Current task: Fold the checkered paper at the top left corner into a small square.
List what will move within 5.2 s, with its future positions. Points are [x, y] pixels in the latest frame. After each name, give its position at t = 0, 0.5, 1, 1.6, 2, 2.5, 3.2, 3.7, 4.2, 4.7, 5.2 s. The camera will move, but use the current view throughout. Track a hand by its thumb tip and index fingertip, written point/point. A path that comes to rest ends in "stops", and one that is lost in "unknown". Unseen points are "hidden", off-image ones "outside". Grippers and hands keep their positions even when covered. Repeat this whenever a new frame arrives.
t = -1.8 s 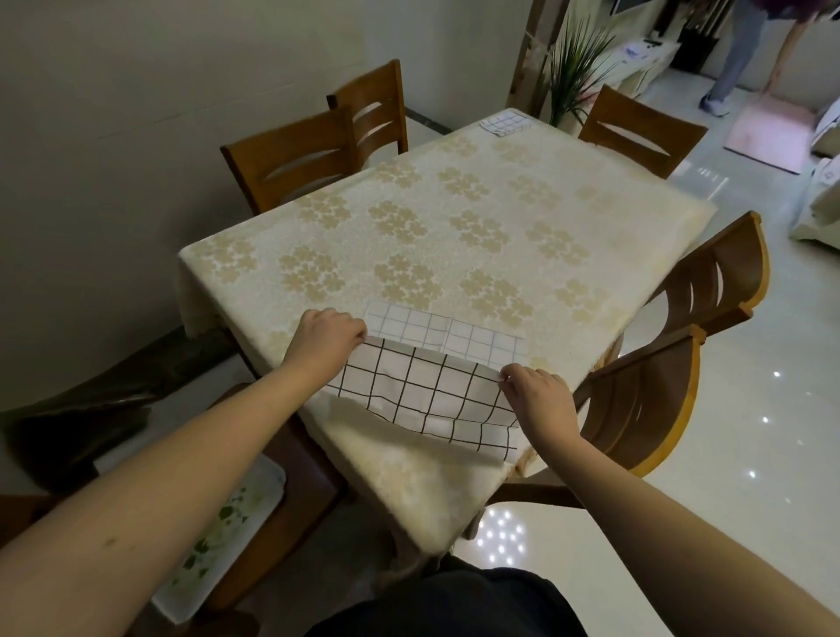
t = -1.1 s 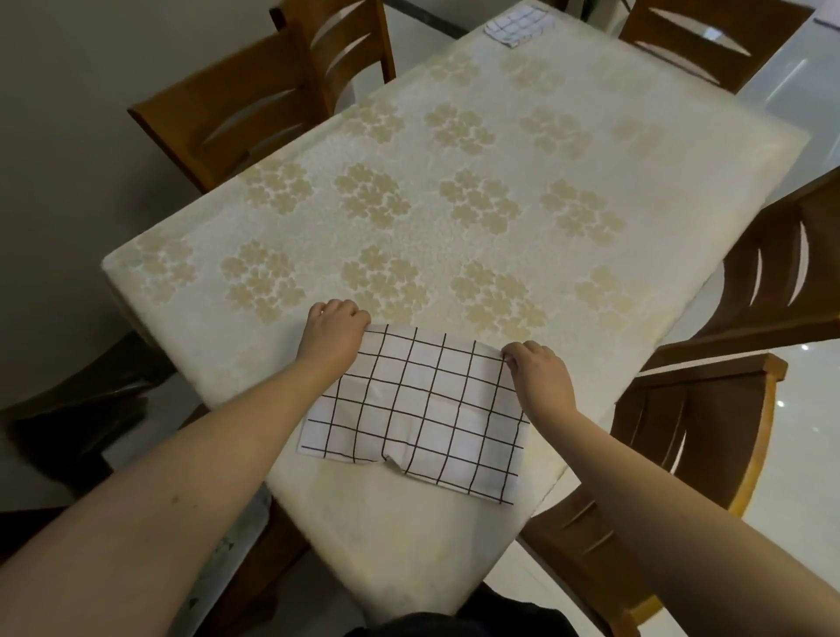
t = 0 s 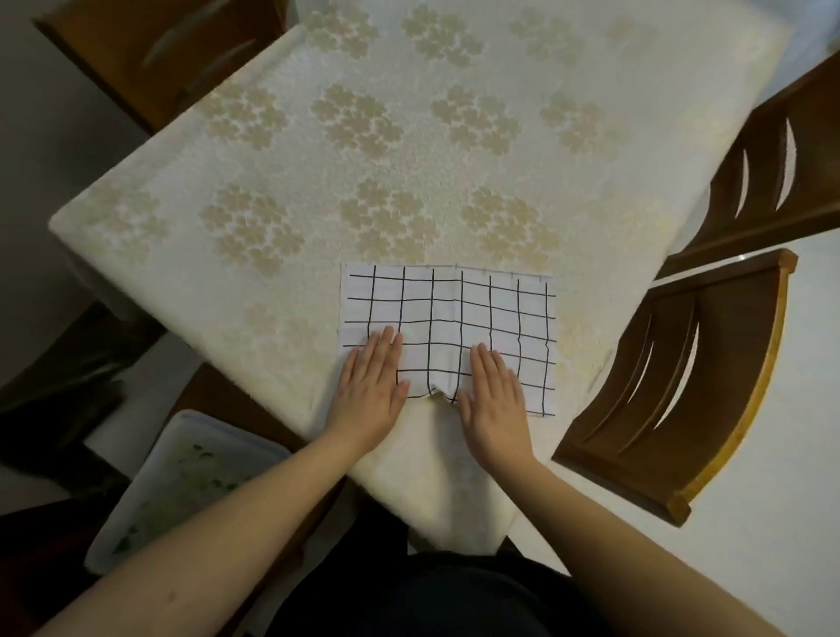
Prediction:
white checkered paper: [446, 336] [440, 336] [440, 338] [440, 337] [439, 338] [440, 347] [438, 337] [466, 327] [484, 338] [457, 338] [441, 295]
left hand: [403, 378]/[393, 336] [381, 384]/[369, 337] [395, 383]/[390, 335] [406, 389]/[395, 345] [406, 389]/[393, 345] [396, 387]/[393, 343] [421, 382]/[398, 344] [411, 356]/[376, 343] [419, 364]/[398, 346] [377, 310]/[374, 304] [357, 259]/[361, 256]
right hand: [463, 388]/[476, 352] [483, 393]/[501, 355] [461, 387]/[478, 345] [490, 362]/[493, 323] [504, 323]/[504, 298] [453, 276]/[457, 264] [453, 265]/[451, 258] [519, 270]/[514, 268] [548, 295]/[540, 288] [536, 296]/[532, 285] [526, 274]/[529, 269]

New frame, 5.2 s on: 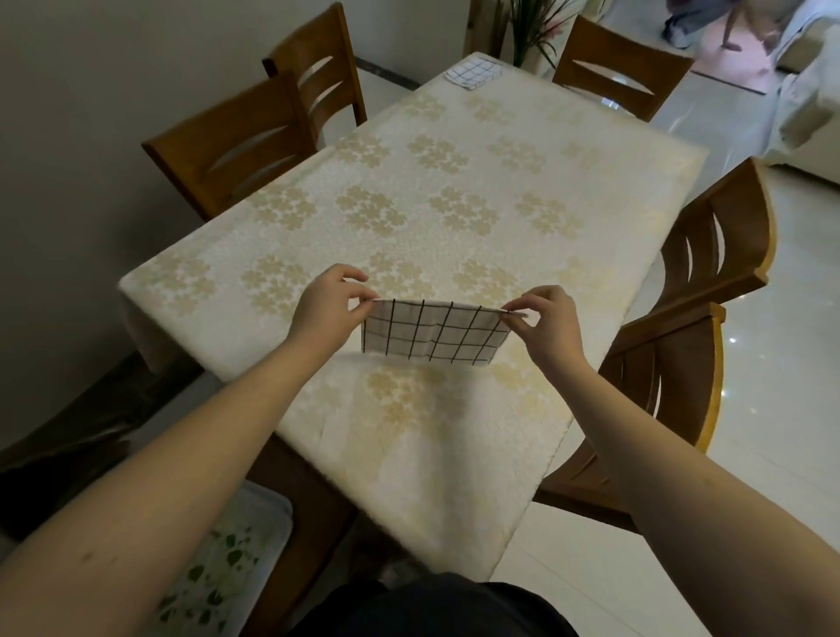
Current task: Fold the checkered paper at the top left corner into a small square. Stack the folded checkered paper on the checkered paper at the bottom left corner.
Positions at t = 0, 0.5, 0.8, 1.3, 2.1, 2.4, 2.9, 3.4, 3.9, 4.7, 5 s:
white checkered paper: [434, 330] [418, 380] [414, 400] [412, 402] [417, 405] [409, 385] [408, 337] [420, 391] [434, 377] [470, 448] [508, 536]
left hand: [371, 299]/[374, 298] [348, 390]/[359, 383] [336, 419]/[349, 414] [337, 413]/[330, 413] [403, 444]/[390, 446] [368, 401]/[357, 399] [366, 356]/[342, 350] [381, 415]/[365, 417] [389, 406]/[387, 398] [400, 448]/[403, 441] [424, 512]/[434, 510]
right hand: [501, 315]/[503, 311] [481, 425]/[472, 420] [472, 466]/[456, 455] [470, 396]/[458, 392] [428, 351]/[436, 361] [437, 334]/[440, 346] [464, 327]/[466, 337] [468, 389]/[475, 386] [483, 387]/[477, 378] [524, 436]/[515, 423] [579, 536]/[570, 536]

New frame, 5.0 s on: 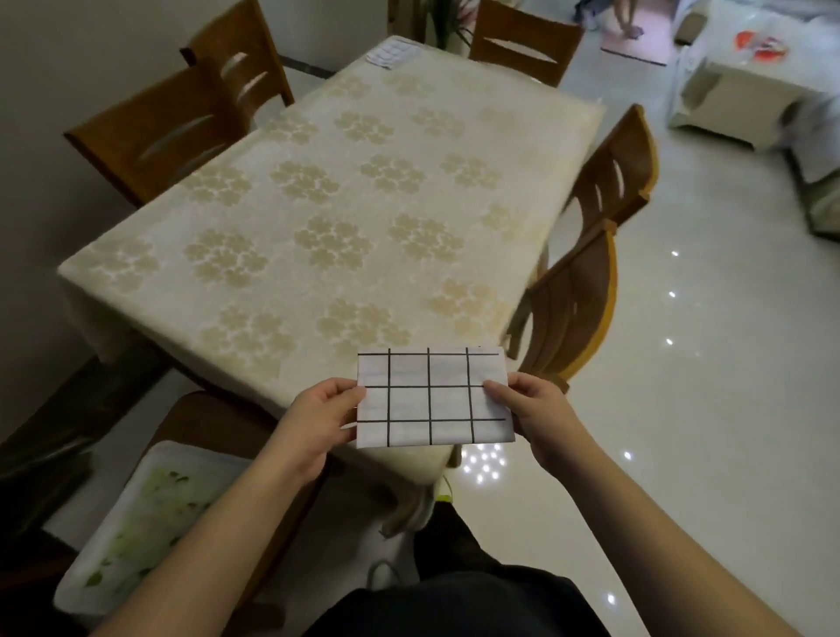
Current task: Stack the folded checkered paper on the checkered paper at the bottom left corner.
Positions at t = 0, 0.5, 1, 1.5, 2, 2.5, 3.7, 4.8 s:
white checkered paper: [433, 398] [584, 468] [813, 575] outside [797, 381] [807, 307] [762, 153] [755, 66]
left hand: [362, 392]/[371, 391] [508, 428]/[514, 433] [739, 514]/[732, 520] [791, 485]/[786, 489] [735, 345]/[728, 345] [753, 276]/[752, 279] [717, 145]/[718, 147] [724, 58]/[722, 63]
right hand: [487, 384]/[484, 391] [658, 484]/[651, 495] outside outside outside outside [804, 151]/[800, 154] [783, 64]/[777, 65]

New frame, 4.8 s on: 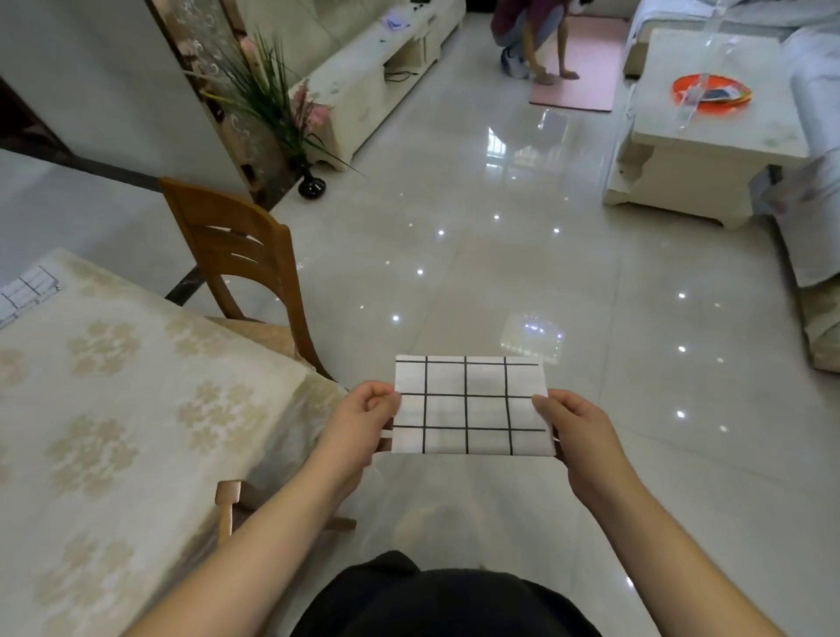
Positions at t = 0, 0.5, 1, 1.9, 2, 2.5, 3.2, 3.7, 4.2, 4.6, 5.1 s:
white checkered paper: [470, 406] [410, 282] [359, 206] [333, 131] [319, 128] [255, 109] [191, 91] [117, 112] [45, 127] outside outside
left hand: [398, 394]/[403, 396] [352, 280]/[357, 279] [308, 208]/[312, 205] [296, 145]/[301, 146] [283, 142]/[287, 140] [221, 120]/[226, 122] [163, 103]/[167, 103] [96, 131]/[99, 129] [28, 148]/[32, 147] outside outside
right hand: [534, 402]/[523, 401] [457, 268]/[453, 270] [401, 192]/[396, 194] [357, 113]/[354, 113] [343, 110]/[340, 112] [278, 92]/[276, 96] [206, 79]/[205, 80] [128, 96]/[126, 100] [51, 112]/[50, 114] outside outside

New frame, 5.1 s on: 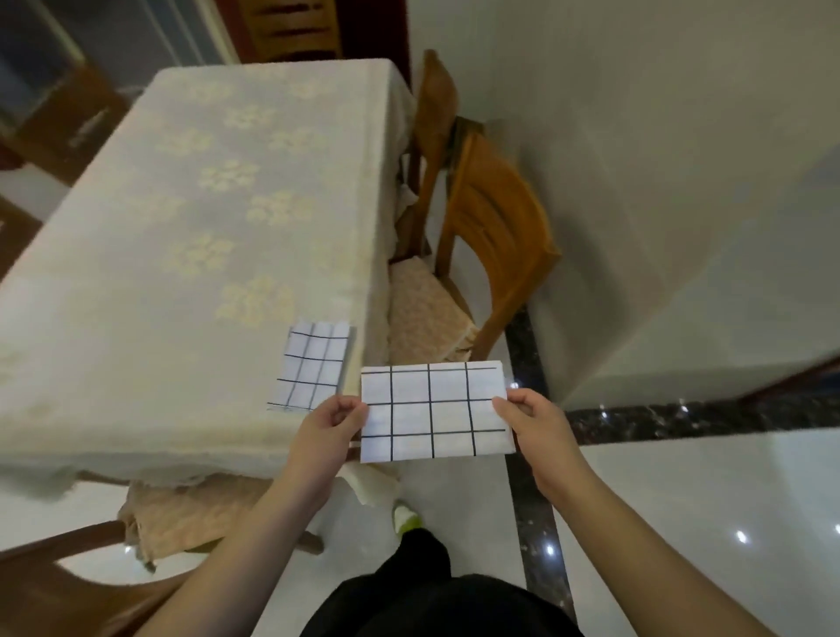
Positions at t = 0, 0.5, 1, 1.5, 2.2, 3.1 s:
white checkered paper: [434, 411] [358, 335] [320, 352] [310, 361] [314, 369] [307, 363]
left hand: [364, 406]/[368, 413] [307, 362]/[310, 365] [298, 393]/[297, 398] [293, 404]/[290, 408] [319, 376]/[287, 377] [289, 363]/[240, 368]
right hand: [495, 399]/[491, 396] [402, 306]/[401, 306] [336, 314]/[340, 316] [317, 326]/[321, 325] [312, 366]/[295, 357] [291, 338]/[276, 331]

